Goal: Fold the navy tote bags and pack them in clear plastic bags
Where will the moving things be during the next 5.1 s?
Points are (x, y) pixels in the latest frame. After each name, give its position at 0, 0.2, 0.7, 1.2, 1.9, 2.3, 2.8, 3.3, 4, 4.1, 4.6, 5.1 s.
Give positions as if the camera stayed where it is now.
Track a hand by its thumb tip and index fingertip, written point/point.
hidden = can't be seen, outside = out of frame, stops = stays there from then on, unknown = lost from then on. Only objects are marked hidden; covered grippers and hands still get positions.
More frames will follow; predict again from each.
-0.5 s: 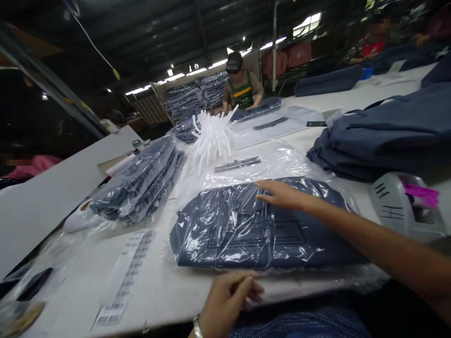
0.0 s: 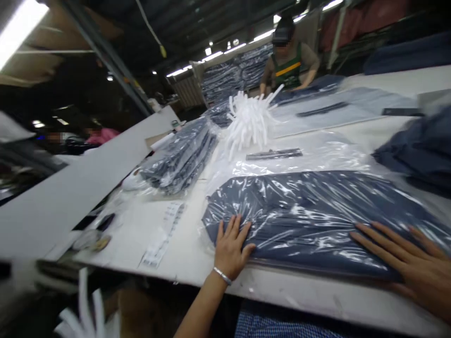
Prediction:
strip of barcode stickers: (163, 235) (163, 235) (166, 225) (165, 238) (173, 242) (174, 242) (174, 231) stops
small white barcode sticker: hidden hidden hidden hidden hidden hidden (143, 236) (248, 239) (297, 216) (295, 212) (287, 198) (290, 199)
left hand: (250, 244)/(249, 224) (213, 239)/(214, 226) (166, 210)/(164, 210) (161, 224)/(162, 216) (170, 242)/(163, 229) (165, 242)/(160, 230) (139, 241)/(132, 238) (241, 254)/(245, 245) (296, 214)/(283, 198) (294, 210)/(281, 194) (275, 198)/(276, 185) (282, 200)/(288, 188)

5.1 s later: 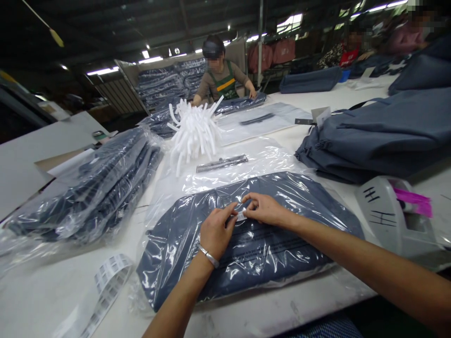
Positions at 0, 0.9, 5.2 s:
left hand: (235, 218)/(238, 203) (221, 221)/(221, 204) unknown
right hand: (245, 214)/(242, 204) (277, 292)/(279, 310) outside

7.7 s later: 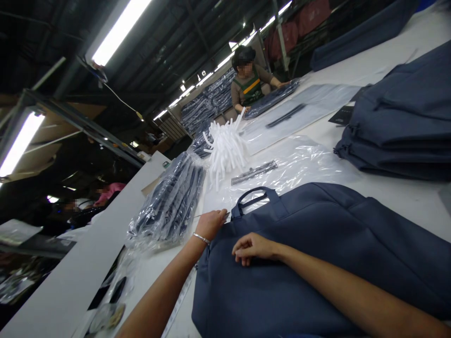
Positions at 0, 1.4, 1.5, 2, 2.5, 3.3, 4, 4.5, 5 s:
navy tote bag with hang tag: (303, 268) (303, 268) (293, 265) (292, 268) (282, 272) (276, 267) (114, 158) (258, 193) (307, 275)
left hand: (225, 220)/(226, 216) (244, 241)/(248, 235) (244, 241)/(247, 235) (230, 241)/(236, 234) (271, 261)/(274, 246) (266, 253)/(270, 240) unknown
right hand: (236, 254)/(233, 253) (248, 194)/(248, 192) (248, 189)/(245, 187) (277, 273)/(268, 265) (326, 324)/outside (302, 299)/(295, 280) (240, 308)/(244, 274) (284, 236)/(271, 212) unknown

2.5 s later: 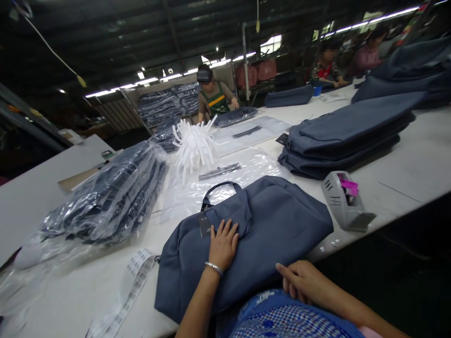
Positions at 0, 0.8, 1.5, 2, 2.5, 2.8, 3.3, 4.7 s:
navy tote bag with hang tag: (243, 246) (241, 238) (139, 103) (246, 160) (263, 237) (261, 234) (264, 231) (266, 234)
right hand: (275, 261)/(286, 290) (262, 245)/(256, 239) (246, 209)/(244, 197) (261, 187)/(248, 182) unknown

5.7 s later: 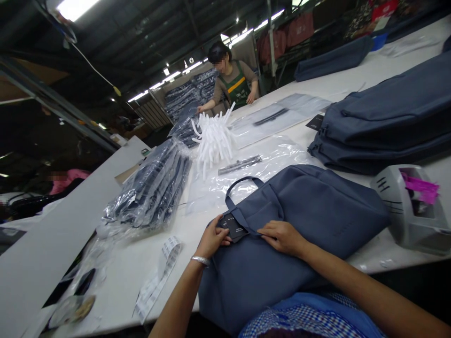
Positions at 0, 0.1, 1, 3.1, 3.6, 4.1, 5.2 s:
navy tote bag with hang tag: (289, 239) (289, 240) (283, 239) (249, 243) (249, 248) (252, 246) (284, 189)
left hand: (230, 229)/(222, 216) (231, 230)/(224, 217) (258, 240)/(256, 226) (285, 319)/(292, 314) (248, 260)/(247, 241) (243, 257)/(242, 239) (243, 192)/(243, 189)
right hand: (263, 236)/(256, 233) (263, 236)/(256, 233) (274, 252)/(263, 245) (250, 275)/(236, 264) (253, 207)/(247, 198) (253, 220)/(246, 206) (224, 217)/(223, 218)

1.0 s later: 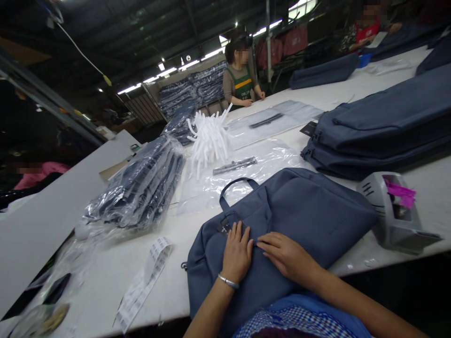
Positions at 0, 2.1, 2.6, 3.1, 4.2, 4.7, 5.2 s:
navy tote bag with hang tag: (278, 239) (245, 244) (245, 249) (248, 246) (281, 190) stops
left hand: (252, 240)/(251, 226) (281, 320)/(287, 314) (242, 261)/(241, 241) (237, 258)/(237, 240) (238, 193)/(238, 190) (238, 178)/(237, 184) (239, 179)/(239, 172)
right hand: (269, 252)/(258, 246) (244, 276)/(230, 265) (249, 207)/(244, 198) (249, 221)/(242, 206) (218, 217)/(218, 218) (220, 217)/(216, 218) (246, 178)/(242, 162)

